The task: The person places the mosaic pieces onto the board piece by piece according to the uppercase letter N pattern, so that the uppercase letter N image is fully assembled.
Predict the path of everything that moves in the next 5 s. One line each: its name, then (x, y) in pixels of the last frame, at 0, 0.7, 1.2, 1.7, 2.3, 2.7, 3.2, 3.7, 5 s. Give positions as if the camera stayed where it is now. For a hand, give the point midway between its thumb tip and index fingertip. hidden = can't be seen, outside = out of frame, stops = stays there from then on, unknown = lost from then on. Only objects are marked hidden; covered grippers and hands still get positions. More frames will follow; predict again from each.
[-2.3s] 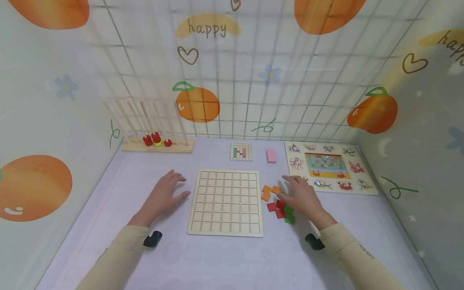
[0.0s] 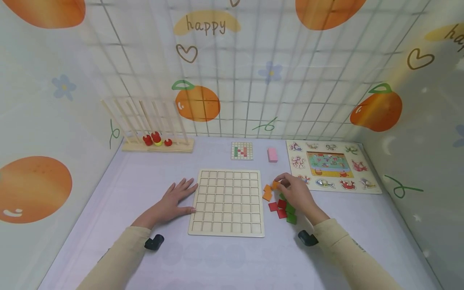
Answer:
orange square tile: (275, 185) (256, 188) (243, 189) (237, 191) stops
right hand: (274, 184) (254, 186) (243, 187) (237, 189) (236, 191) (234, 192) (235, 190) (240, 191) (264, 196)

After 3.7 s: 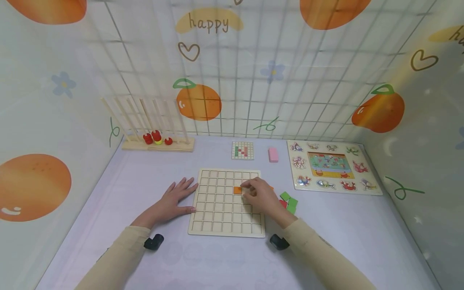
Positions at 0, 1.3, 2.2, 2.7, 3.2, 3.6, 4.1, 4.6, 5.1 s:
orange square tile: hidden (267, 196) (270, 194) (269, 193) (270, 194) (268, 193) (262, 194) (251, 197) (241, 199)
right hand: (241, 191) (265, 196) (268, 193) (267, 193) (268, 192) (267, 191) (260, 192) (251, 195) (240, 198)

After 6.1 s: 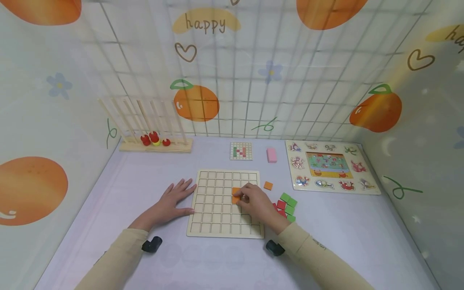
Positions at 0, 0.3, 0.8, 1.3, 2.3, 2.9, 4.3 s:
right hand: (234, 200) (233, 200) (233, 199) (234, 200) (259, 190) (265, 185) (266, 187)

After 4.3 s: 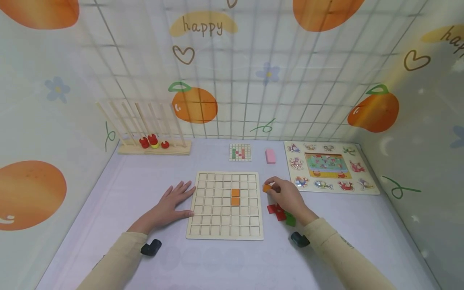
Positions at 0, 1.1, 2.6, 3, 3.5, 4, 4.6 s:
orange square tile: (267, 188) (260, 196) (236, 211) stops
right hand: (265, 188) (259, 195) (234, 210) (234, 211) (233, 212) (234, 211) (247, 212)

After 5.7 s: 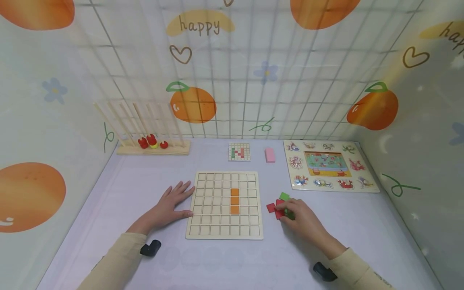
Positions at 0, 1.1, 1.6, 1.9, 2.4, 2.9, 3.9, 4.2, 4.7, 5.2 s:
red square tile: (279, 214) (273, 213) (273, 213) (271, 213) (268, 210) (261, 208) (243, 214) (238, 217) (234, 220) (235, 220)
right hand: (276, 214) (269, 213) (269, 215) (268, 215) (266, 209) (260, 208) (242, 213) (236, 217) (233, 221) (234, 220)

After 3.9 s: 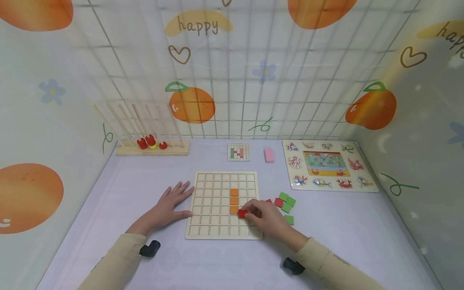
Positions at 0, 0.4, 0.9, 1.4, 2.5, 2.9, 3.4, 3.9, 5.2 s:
red square tile: (242, 213) (237, 217) (234, 220) stops
right hand: (241, 213) (236, 217) (233, 221) (233, 220) (236, 220) (245, 216) (262, 207) stops

